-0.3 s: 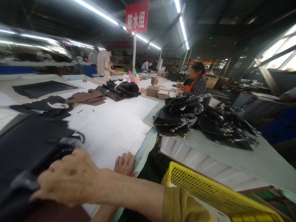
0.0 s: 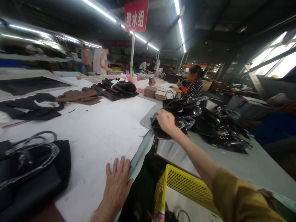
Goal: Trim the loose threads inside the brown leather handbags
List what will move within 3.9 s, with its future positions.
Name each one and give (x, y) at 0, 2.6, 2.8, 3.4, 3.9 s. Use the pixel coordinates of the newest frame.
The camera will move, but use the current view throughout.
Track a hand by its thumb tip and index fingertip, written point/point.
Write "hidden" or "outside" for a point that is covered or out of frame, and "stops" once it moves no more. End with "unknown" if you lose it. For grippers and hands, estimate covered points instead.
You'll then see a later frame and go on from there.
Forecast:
black handbag with gold clasp: (169, 125) outside outside hidden hidden
black handbag with gold clasp: hidden (150, 134) (150, 134) (112, 94) hidden
right hand: (160, 113)/(161, 112) (126, 145)/(125, 133) (155, 152)/(152, 138) (133, 115)/(129, 114) unknown

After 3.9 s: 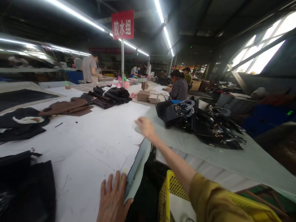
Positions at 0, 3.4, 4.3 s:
plain black leather handbag: hidden (192, 118) (195, 127)

